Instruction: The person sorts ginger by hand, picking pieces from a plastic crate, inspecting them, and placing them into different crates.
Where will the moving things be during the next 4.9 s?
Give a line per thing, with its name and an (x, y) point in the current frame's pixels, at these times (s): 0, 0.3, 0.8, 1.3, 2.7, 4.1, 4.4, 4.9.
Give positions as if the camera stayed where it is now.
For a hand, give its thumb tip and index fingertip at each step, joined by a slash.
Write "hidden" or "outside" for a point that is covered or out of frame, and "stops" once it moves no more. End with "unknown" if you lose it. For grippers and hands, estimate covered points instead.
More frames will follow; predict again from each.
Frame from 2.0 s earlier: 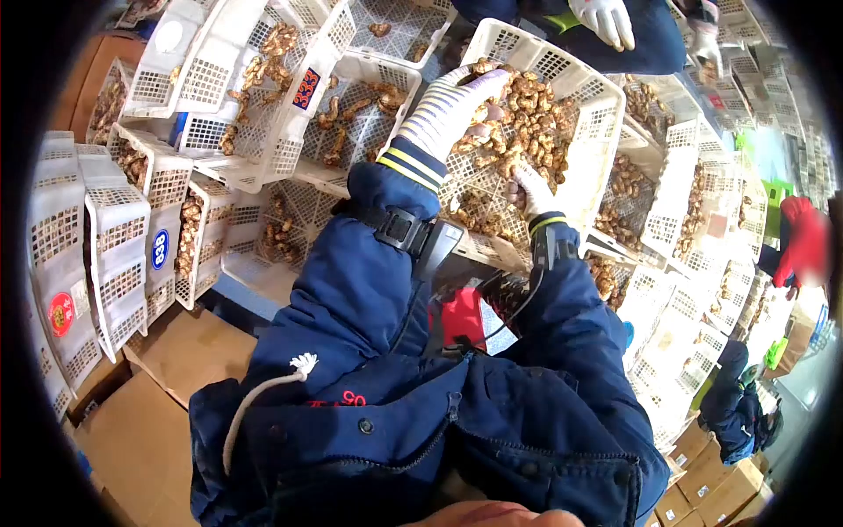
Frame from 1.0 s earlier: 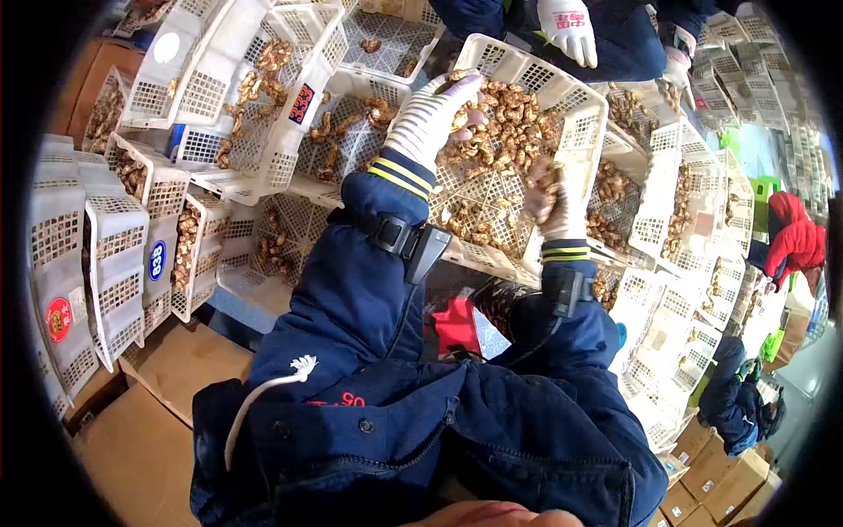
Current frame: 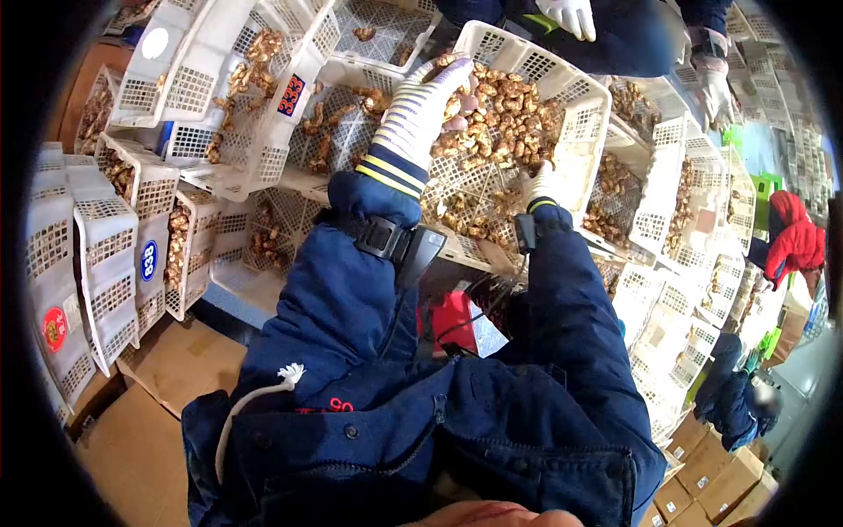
handful of ginger pieces: (456, 90) (450, 89) (450, 88) (453, 91) (531, 179) (548, 290) (550, 277) (665, 162)
small handful of ginger pieces: (531, 173) (566, 172) (554, 180) (542, 187) (585, 226) hidden hidden hidden
left hand: (464, 68)/(472, 64) (461, 64)/(468, 66) (460, 63)/(468, 64) (466, 68)/(465, 64) (518, 135)/(553, 139) (547, 277)/(557, 235) (558, 276)/(558, 234) (489, 204)/(482, 182)
right hand: (525, 171)/(542, 163) (579, 150)/(573, 155) (520, 181)/(526, 176) (539, 166)/(534, 165) (635, 218)/(600, 183) (584, 267)/(572, 249) (576, 251)/(555, 233) (688, 182)/(676, 156)

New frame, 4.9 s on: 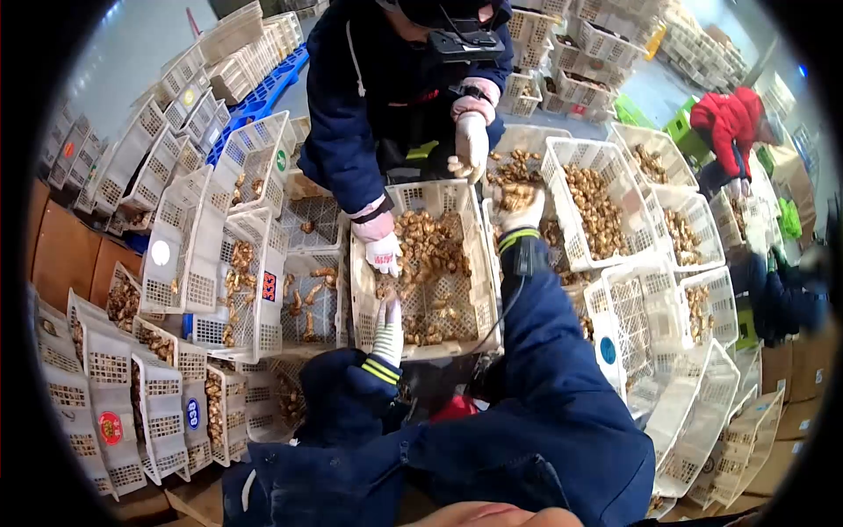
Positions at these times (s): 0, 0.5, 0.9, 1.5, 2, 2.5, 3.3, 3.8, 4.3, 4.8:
left hand: (394, 304)/(392, 295) (383, 296)/(393, 286) (331, 256)/(341, 247) (331, 251)/(339, 244) (340, 249)/(349, 247) (356, 256)/(357, 248) (340, 258)/(345, 247) (330, 253)/(334, 244) (329, 252)/(334, 243) (319, 249)/(333, 242)
right hand: (541, 193)/(521, 185) (492, 231)/(483, 235) (449, 266)/(448, 265) (406, 269)/(409, 265) (401, 269)/(410, 262) (398, 268)/(402, 258) (404, 277)/(414, 274) (404, 263)/(400, 258) (385, 287)/(387, 282) (387, 262)/(386, 265)

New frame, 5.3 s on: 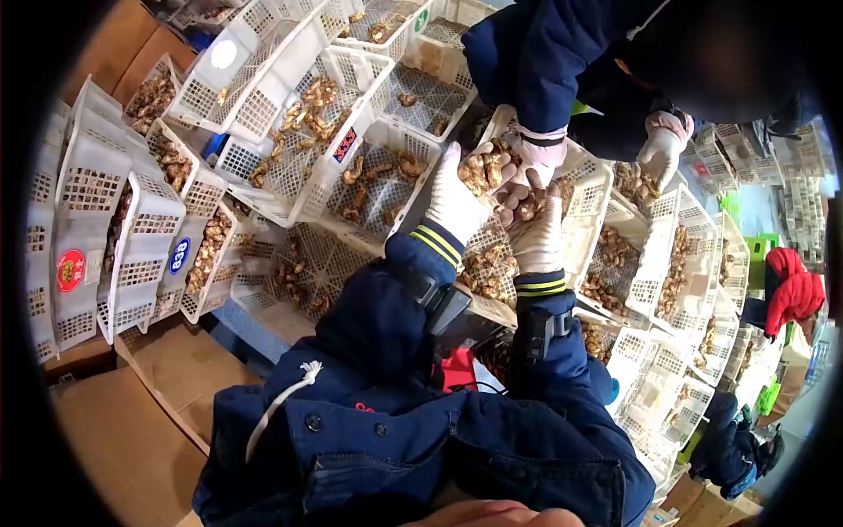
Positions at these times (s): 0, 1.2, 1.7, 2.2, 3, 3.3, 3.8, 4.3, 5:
handful of ginger pieces: (481, 173) (507, 193) (516, 189) (530, 199) (481, 179) (464, 180) (470, 181) (476, 187) (480, 189)
small handful of ginger pieces: (531, 204) (525, 198) (590, 233) (641, 276) hidden hidden hidden hidden hidden
left hand: (452, 147)/(490, 149) (503, 175)/(523, 168) (508, 170)/(521, 165) (525, 177)/(539, 168) (480, 153)/(493, 143) (462, 155)/(466, 151) (469, 160)/(474, 152) (476, 165)/(481, 158) (482, 167)/(488, 160)
right hand: (553, 185)/(526, 175) (512, 199)/(528, 174) (616, 235)/(594, 218) (659, 273)/(654, 265) (572, 242)/(565, 239) (518, 236)/(525, 222) (504, 218)/(502, 208) (497, 211)/(498, 213) (526, 223)/(540, 219)

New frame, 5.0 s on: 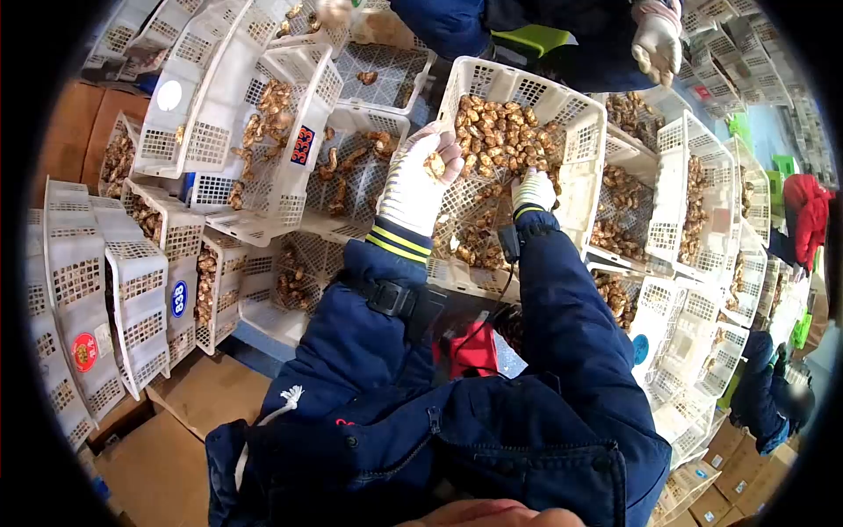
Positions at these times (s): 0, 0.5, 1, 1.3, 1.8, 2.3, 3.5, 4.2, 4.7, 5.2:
handful of small ginger knobs: hidden (530, 195) (499, 164) (521, 194) hidden hidden (460, 189) (483, 176) stops
right hand: (516, 182)/(532, 175) (539, 181)/(534, 179) (496, 170)/(503, 154) (530, 172)/(520, 169) (479, 172)/(492, 143) (476, 173)/(488, 142) (456, 204)/(453, 175) (472, 187)/(477, 169) (435, 206)/(443, 175) (436, 206)/(442, 182)

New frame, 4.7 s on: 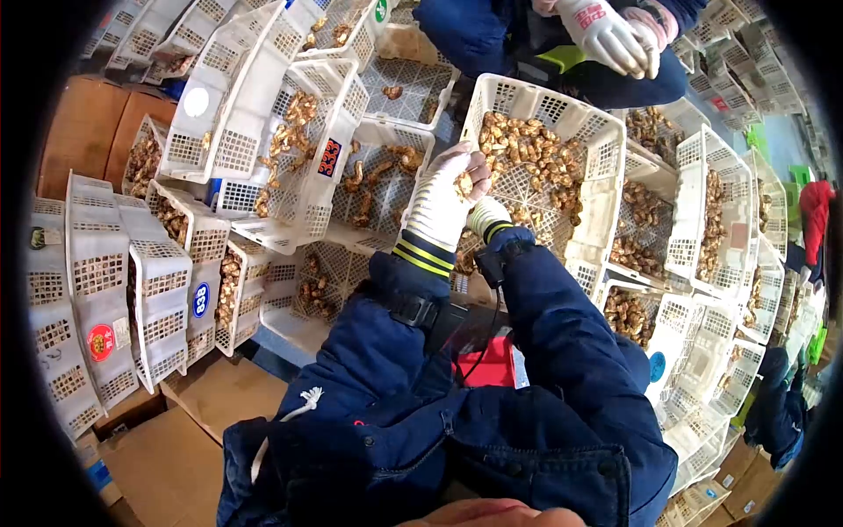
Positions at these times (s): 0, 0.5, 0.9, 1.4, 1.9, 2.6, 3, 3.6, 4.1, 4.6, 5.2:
handful of ginger pieces: (464, 183) (468, 185) (468, 185) (517, 216) (525, 205) (535, 214) hidden hidden hidden hidden hidden
handful of small ginger knobs: (505, 193) (505, 195) (504, 196) (540, 222) (563, 216) (573, 222) (552, 221) (543, 230) (576, 263) (677, 153) hidden
left hand: (457, 159)/(467, 147) (463, 158)/(471, 150) (464, 162)/(472, 150) (513, 182)/(531, 182) (507, 170)/(538, 159) (496, 176)/(540, 167) (536, 189)/(552, 174) (506, 173)/(542, 169) (501, 167)/(534, 165) (501, 163)/(529, 166) (433, 131)/(459, 130)
right hand: (458, 221)/(467, 191) (460, 221)/(466, 197) (492, 205)/(495, 182) (532, 240)/(551, 191) (549, 232)/(584, 178) (621, 214)/(593, 185) (572, 211)/(570, 183) (576, 211)/(554, 192) (606, 253)/(589, 232) (710, 160)/(687, 150) (650, 210)/(647, 201)

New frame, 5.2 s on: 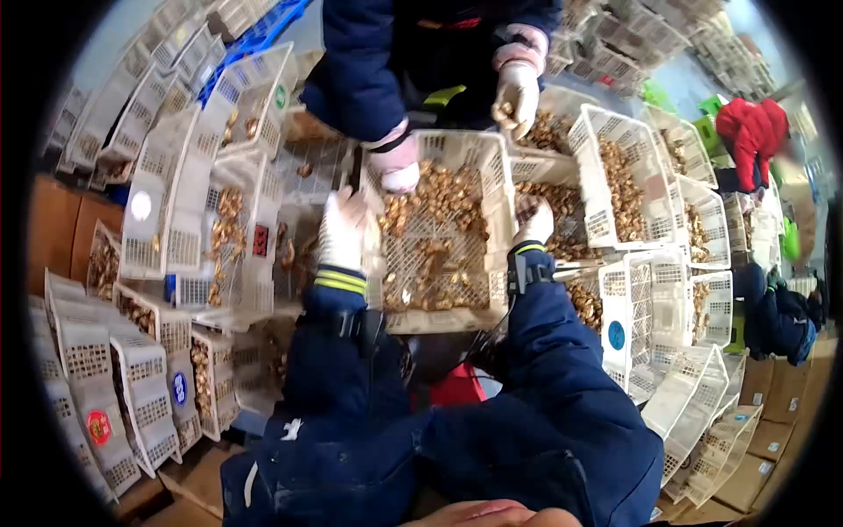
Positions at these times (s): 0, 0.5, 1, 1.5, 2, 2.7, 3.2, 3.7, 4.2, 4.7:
ginger piece: hidden hidden hidden hidden hidden hidden (397, 206) (375, 225) (372, 205) (378, 222)
left hand: (328, 196)/(350, 190) (338, 189)/(355, 183) (342, 188)/(360, 183) (341, 189)/(359, 183) (345, 187)/(360, 184) (387, 203)/(397, 195) (386, 200)/(383, 194) (375, 207)/(378, 193) (391, 201)/(395, 196) (371, 192)/(382, 189)
right hand: (543, 199)/(539, 193) (464, 223)/(479, 203) (457, 236)/(465, 217) (473, 234)/(481, 228) (460, 235)/(465, 225) (460, 233)/(469, 222) (403, 212)/(401, 199) (431, 236)/(440, 225) (403, 198)/(395, 196) (423, 202)/(420, 197)

